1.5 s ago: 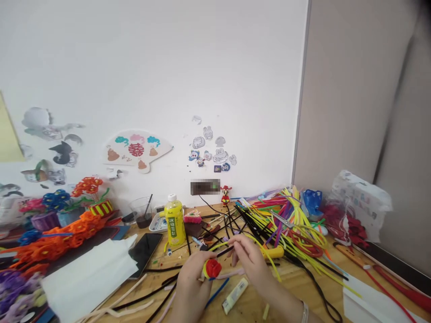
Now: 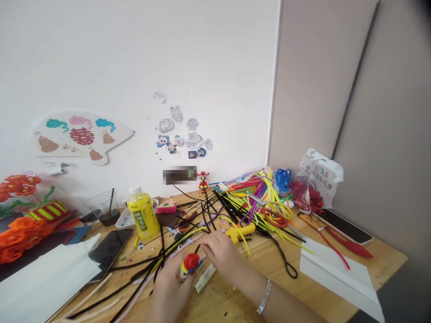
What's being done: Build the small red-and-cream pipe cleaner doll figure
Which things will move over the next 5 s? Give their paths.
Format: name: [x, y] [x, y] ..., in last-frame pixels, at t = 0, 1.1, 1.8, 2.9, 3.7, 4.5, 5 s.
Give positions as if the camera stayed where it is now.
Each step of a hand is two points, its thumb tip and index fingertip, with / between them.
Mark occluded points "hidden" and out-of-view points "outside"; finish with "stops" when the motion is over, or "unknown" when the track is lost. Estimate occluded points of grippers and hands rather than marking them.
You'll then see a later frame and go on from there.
red-and-cream pipe cleaner doll: [189, 265] [191, 265] [182, 262] [183, 258] [180, 253] [182, 257] [183, 256]
left hand: [192, 265]/[195, 270] [192, 266]/[193, 276] [199, 256]/[198, 261] [200, 255]/[193, 265] [195, 254]/[187, 264] [197, 255]/[191, 265] [199, 254]/[194, 261]
right hand: [203, 245]/[199, 249] [205, 248]/[201, 255] [202, 243]/[199, 252] [197, 248]/[201, 250] [199, 248]/[198, 255] [198, 247]/[201, 255] [195, 249]/[197, 255]

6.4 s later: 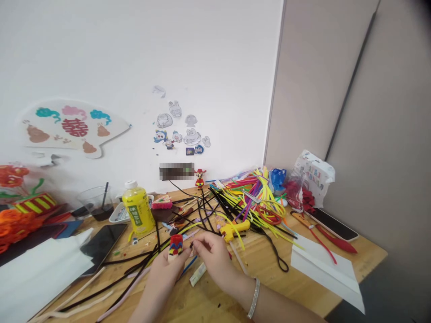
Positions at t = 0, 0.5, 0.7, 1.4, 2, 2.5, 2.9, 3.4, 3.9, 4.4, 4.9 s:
red-and-cream pipe cleaner doll: [175, 246] [176, 249] [177, 249] [179, 251] [180, 250] [173, 249] [165, 242] [172, 249] [182, 255] [181, 254] [178, 253]
long black pipe cleaner: [191, 247] [192, 245] [191, 246] [191, 247] [191, 245] [187, 237] [179, 232] [184, 233] [194, 240] stops
cream lighter: [198, 274] [198, 274] [198, 274] [198, 274] [198, 274] [198, 274] [201, 271] [208, 232] [205, 240] [203, 239] [209, 235]
left hand: [192, 245]/[182, 261] [192, 247]/[186, 256] [194, 248]/[188, 255] [194, 249]/[190, 254] [196, 248]/[193, 250] [183, 247]/[182, 252] [180, 238]/[177, 237] [178, 249]/[180, 245] [185, 256]/[185, 263] [186, 255]/[184, 264] [193, 251]/[187, 265]
right hand: [194, 242]/[189, 248] [192, 239]/[192, 250] [193, 242]/[191, 249] [190, 245]/[190, 250] [192, 240]/[192, 246] [203, 246]/[199, 246] [204, 279]/[196, 264] [209, 225]/[205, 236] [206, 234]/[213, 247] [205, 234]/[211, 249] [198, 244]/[196, 234]

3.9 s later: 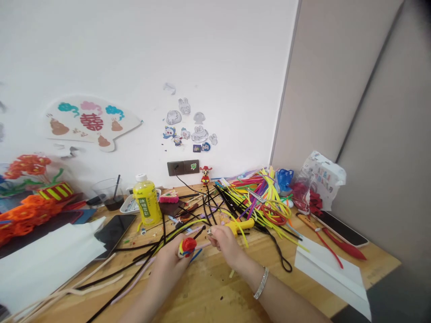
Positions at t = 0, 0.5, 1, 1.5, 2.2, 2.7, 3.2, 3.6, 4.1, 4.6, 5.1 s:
red-and-cream pipe cleaner doll: [187, 247] [187, 246] [184, 245] [192, 252] [178, 240] [179, 239] [179, 239] [178, 238] [175, 237] stops
long black pipe cleaner: [199, 233] [200, 233] [200, 236] [200, 243] [196, 235] [196, 236] [197, 235] [196, 234] [193, 231] [189, 230] [189, 229]
cream lighter: [211, 233] [209, 232] [215, 229] [215, 231] [207, 237] [206, 237] [204, 239] [202, 239] [200, 262] [207, 270] [207, 270]
left hand: [190, 248]/[190, 255] [191, 247]/[189, 255] [198, 244]/[192, 256] [193, 251]/[201, 243] [197, 238]/[190, 244] [198, 238]/[190, 245] [196, 238]/[190, 243] [195, 238]/[188, 245] [192, 234]/[186, 240] [191, 233]/[183, 240] [189, 232]/[181, 242]
right hand: [211, 229]/[217, 242] [210, 229]/[215, 243] [203, 237]/[201, 228] [197, 236]/[206, 238] [208, 231]/[212, 246] [208, 230]/[212, 245] [205, 235]/[211, 247] [203, 236]/[209, 250] [193, 272]/[197, 261] [244, 220]/[240, 217] [273, 208]/[273, 206]

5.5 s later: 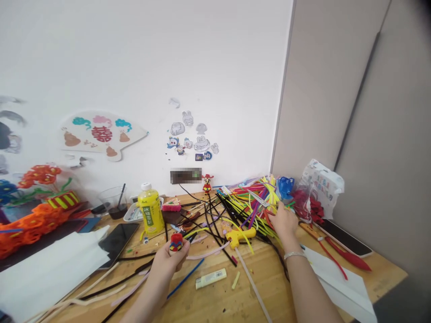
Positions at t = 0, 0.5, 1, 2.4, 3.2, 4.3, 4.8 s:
red-and-cream pipe cleaner doll: [176, 242] [163, 238] [165, 238] [176, 243] [173, 241] [180, 244] [187, 247]
long black pipe cleaner: [191, 239] [171, 229] [171, 266] [169, 269] [174, 322] stops
red-handled scissors: [268, 205] [220, 228] [210, 240] [204, 246] [207, 246] [271, 215] [271, 215]
left hand: [193, 240]/[185, 248] [181, 235]/[174, 245] [182, 237]/[175, 249] [168, 242]/[176, 233] [172, 243]/[176, 243] [197, 247]/[193, 244] [205, 247]/[201, 251]
right hand: [271, 211]/[278, 204] [222, 251]/[219, 221] [213, 269]/[209, 237] [210, 257]/[204, 242] [209, 257]/[206, 240] [223, 225]/[221, 224] [200, 254]/[200, 254]

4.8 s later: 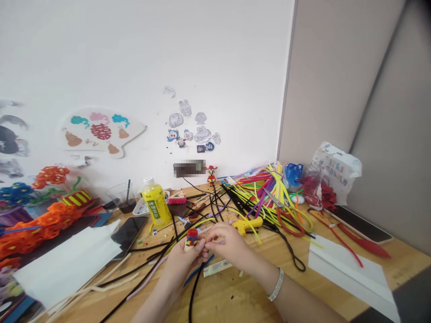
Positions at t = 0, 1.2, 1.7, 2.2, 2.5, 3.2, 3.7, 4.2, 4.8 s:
left hand: [209, 239]/[206, 242] [208, 260]/[208, 258] [203, 242]/[209, 261] [195, 235]/[208, 262] [194, 235]/[209, 262] [195, 234]/[209, 259] [195, 234]/[208, 264] [195, 236]/[209, 265] [199, 237]/[202, 251]

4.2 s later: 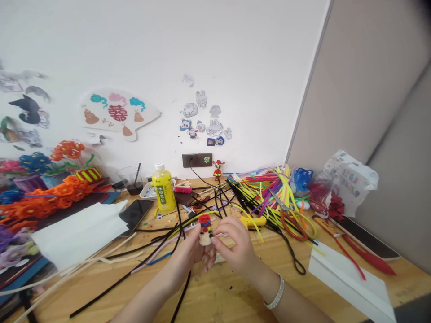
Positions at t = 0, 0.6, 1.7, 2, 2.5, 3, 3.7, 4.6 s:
red-and-cream pipe cleaner doll: [205, 230] [202, 227] [195, 229] [196, 230] [189, 226] [187, 225] [162, 220] [168, 224]
red-handled scissors: [284, 205] [284, 205] [284, 205] [284, 205] [284, 206] [287, 204] [209, 229] [212, 228]
tiny black pipe cleaner piece: [211, 235] [211, 232] [209, 235] [210, 235] [207, 226] [206, 224] hidden hidden
left hand: [204, 224]/[214, 253] [207, 225]/[208, 239] [213, 231]/[208, 238] [214, 232]/[210, 238] [208, 225]/[204, 226] [207, 225]/[202, 224] [186, 216]/[183, 216] [190, 219]/[186, 216]
right hand: [215, 237]/[213, 238] [216, 234]/[213, 235] [211, 236]/[209, 239] [210, 236]/[207, 236] [283, 214]/[285, 211] [288, 210]/[292, 205] [209, 251]/[211, 224] [209, 248]/[212, 224]

